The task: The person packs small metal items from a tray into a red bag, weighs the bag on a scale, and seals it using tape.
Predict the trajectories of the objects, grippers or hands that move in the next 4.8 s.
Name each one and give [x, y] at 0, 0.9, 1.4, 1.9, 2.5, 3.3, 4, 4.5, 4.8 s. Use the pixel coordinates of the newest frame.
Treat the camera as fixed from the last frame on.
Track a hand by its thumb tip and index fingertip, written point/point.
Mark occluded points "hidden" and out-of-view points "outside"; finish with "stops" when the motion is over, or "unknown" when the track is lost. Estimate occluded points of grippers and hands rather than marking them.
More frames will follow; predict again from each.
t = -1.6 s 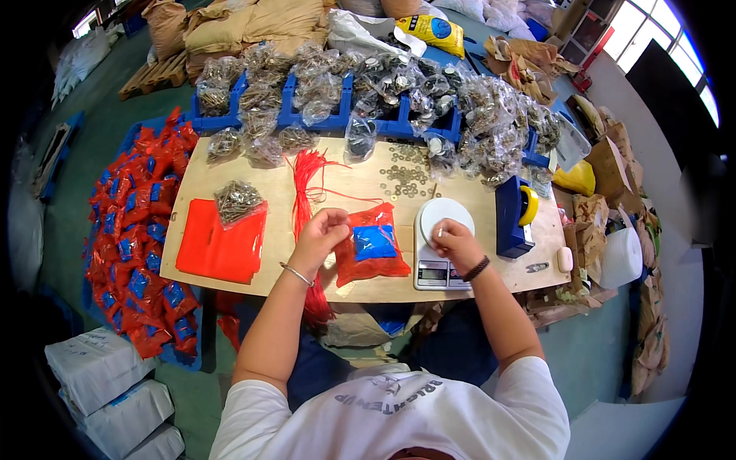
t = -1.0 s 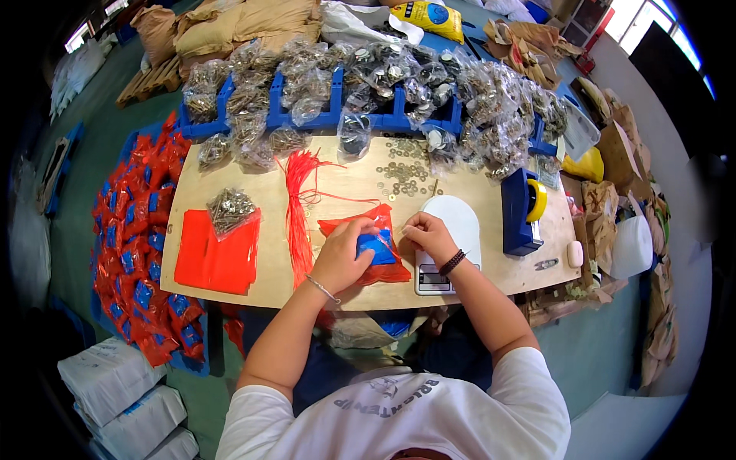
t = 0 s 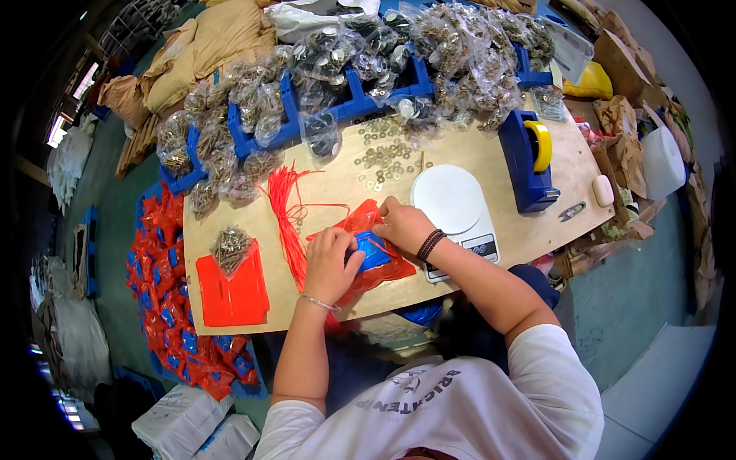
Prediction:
piece of clear tape: hidden hidden hidden hidden [550, 178] [550, 213] [487, 213] [365, 275] [357, 267]
left hand: [360, 255]/[354, 245] [361, 253]/[356, 223] [364, 253]/[363, 227] [366, 245]/[373, 227] [373, 238]/[383, 227] [370, 238]/[370, 224] [333, 246]/[331, 231] [359, 282]/[340, 260] [347, 271]/[333, 260]
right hand: [376, 229]/[386, 214] [378, 267]/[390, 238] [390, 261]/[396, 245] [527, 185]/[528, 175] [551, 177]/[551, 180] [561, 216]/[559, 216] [484, 211]/[485, 213] [379, 280]/[370, 269] [379, 285]/[371, 274]

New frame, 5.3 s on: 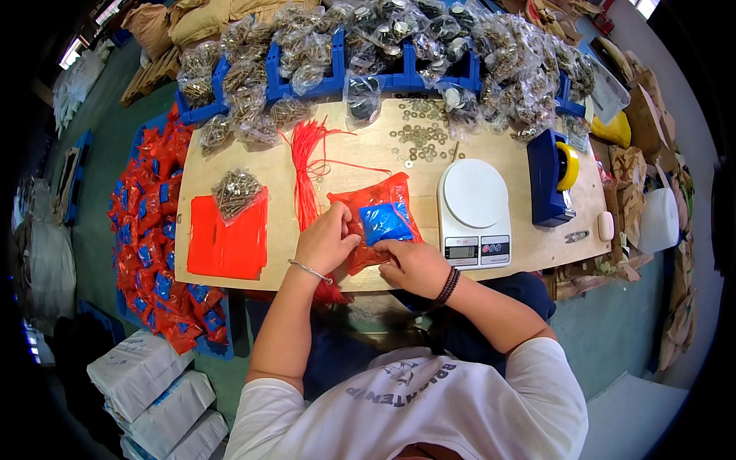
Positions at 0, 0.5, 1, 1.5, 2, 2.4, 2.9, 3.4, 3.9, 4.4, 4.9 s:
thin red plastic strip: [361, 166] [361, 166] [361, 166] [361, 166] [361, 166] [361, 166] [361, 166] [361, 166] [423, 178] hidden hidden
piece of clear tape: [369, 243] [384, 249] hidden hidden hidden hidden hidden hidden hidden hidden hidden
left hand: [354, 237]/[345, 223] [367, 245]/[351, 215] [370, 244]/[350, 209] [360, 237]/[350, 211] [358, 239]/[349, 213] [346, 229]/[347, 214] [377, 207]/[397, 197] [385, 204]/[386, 202] [360, 206]/[360, 201] [351, 228]/[333, 217] [367, 241]/[342, 220]
right hand: [384, 267]/[381, 252] [398, 265]/[398, 259] [392, 266]/[382, 244] [392, 270]/[380, 247] [395, 269]/[383, 258] [403, 268]/[410, 266] [411, 246]/[411, 243] [413, 242]/[413, 235] [418, 207]/[434, 160] [414, 246]/[413, 209] [403, 263]/[410, 217]

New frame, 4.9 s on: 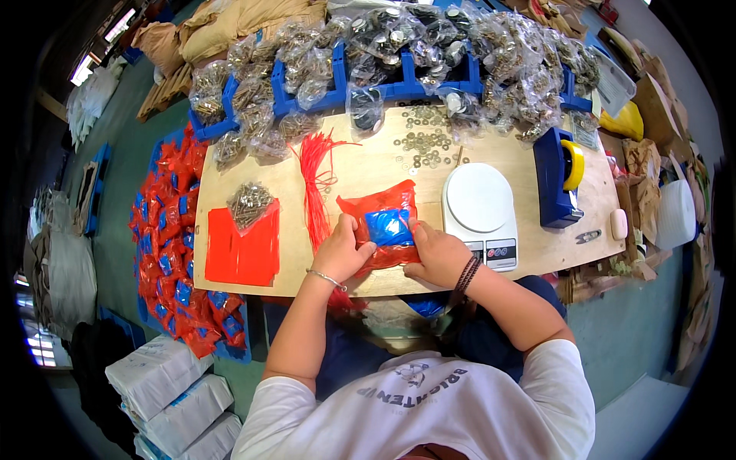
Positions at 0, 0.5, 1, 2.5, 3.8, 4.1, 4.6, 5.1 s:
filled red bag with blue packet: [385, 228] [378, 222] [372, 221] [473, 180] [434, 189] [437, 192] [441, 191] [430, 243]
left hand: [374, 247]/[350, 227] [373, 242]/[346, 226] [376, 259]/[343, 214] [424, 214]/[423, 207] [413, 195]/[420, 191] [424, 206]/[416, 184] [429, 206]/[421, 183] [421, 264]/[429, 241]
right hand: [409, 268]/[416, 223] [398, 262]/[407, 225] [381, 248]/[393, 198] [493, 155]/[498, 142] [452, 181]/[460, 168] [460, 164]/[467, 158] [441, 170]/[449, 166] [430, 216]/[434, 211]

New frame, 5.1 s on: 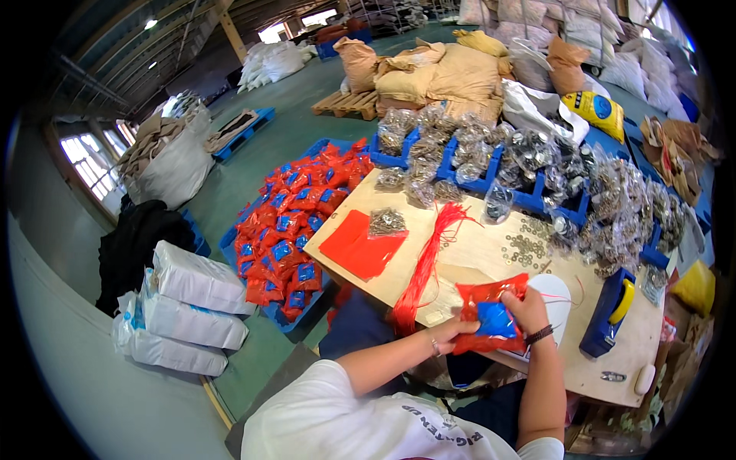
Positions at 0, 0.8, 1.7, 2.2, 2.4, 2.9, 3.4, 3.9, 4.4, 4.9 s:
red plastic bag: [362, 245] [362, 245] [372, 249] [433, 283] [449, 288] [450, 290] [451, 289] [461, 297] [454, 291] [456, 282]
clear bag of long screws: [423, 170] [423, 170] [423, 170] [423, 170] [423, 170] [423, 170] [417, 186] [549, 269] [544, 297] [544, 297]
left hand: [480, 324]/[493, 316] [319, 206]/[326, 213] [373, 258]/[368, 257] [437, 279]/[434, 280] [458, 294]/[456, 296] [418, 203]/[417, 198] [411, 194]/[414, 190] [527, 257]/[529, 253] [498, 284]/[503, 281] [469, 296]/[469, 290]
right hand: [504, 296]/[508, 297] [493, 307]/[489, 294] [489, 312]/[486, 300] [466, 321]/[471, 294] [462, 324]/[472, 307] [460, 332]/[468, 328] [454, 336]/[463, 329] [454, 334]/[461, 327] [454, 331]/[460, 326] [453, 331]/[463, 313]

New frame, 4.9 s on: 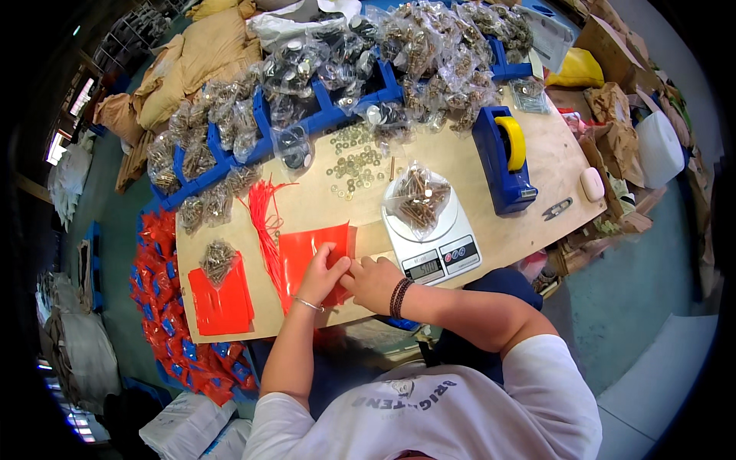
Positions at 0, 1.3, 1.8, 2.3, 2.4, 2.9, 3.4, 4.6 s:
red plastic bag: [314, 264] [313, 241] [325, 244] [317, 231] [316, 233] [309, 244] [323, 245] [326, 249]
clear bag of long screws: [417, 199] [406, 190] [407, 197] [357, 254] [365, 256] [374, 258] hidden hidden
left hand: [343, 256]/[339, 249] [344, 252]/[338, 252] [357, 253]/[353, 249] [339, 243]/[335, 242] [341, 247]/[337, 246] [354, 265]/[350, 264] [347, 267]/[344, 265] [364, 269]/[369, 253]
right hand: [359, 299]/[351, 277] [423, 206]/[398, 181] [420, 183]/[407, 181] [378, 259]/[359, 246] [380, 252]/[361, 242] [376, 249]/[364, 238] [362, 274]/[359, 264] [270, 124]/[270, 107]

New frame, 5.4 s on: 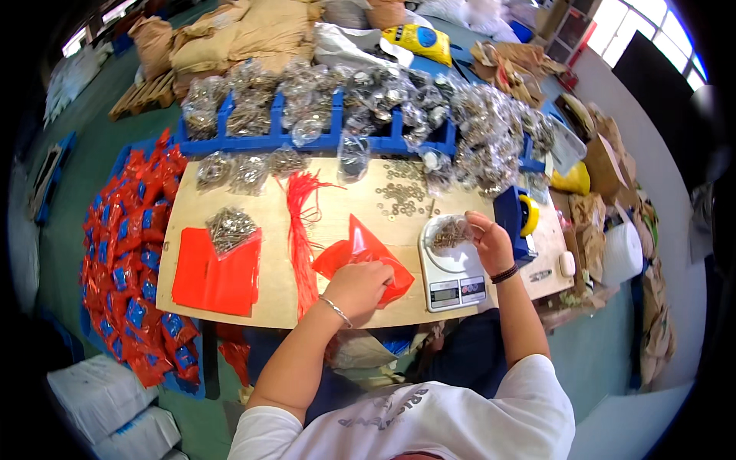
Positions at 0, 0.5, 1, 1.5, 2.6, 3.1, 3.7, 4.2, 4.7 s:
red plastic bag: [361, 260] [369, 261] [369, 263] [371, 262] [375, 273] [374, 254] [380, 260] [372, 262] [371, 259]
small clear bag of screws: [449, 233] [449, 244] [449, 244] [449, 243] [380, 278] hidden hidden hidden hidden
left hand: [383, 284]/[383, 283] [378, 285]/[379, 286] [378, 287]/[378, 286] [387, 289]/[385, 286] [416, 309]/[411, 309] [376, 258]/[371, 257] [382, 274]/[381, 270] [385, 280]/[383, 276] [379, 278]/[377, 273]
right hand: [491, 223]/[471, 216] [503, 223]/[491, 227] [498, 225]/[489, 222] [457, 253]/[462, 233] [392, 272]/[379, 264] [384, 285]/[378, 270] [473, 190]/[485, 184] [470, 182]/[464, 178] [550, 208]/[548, 204]

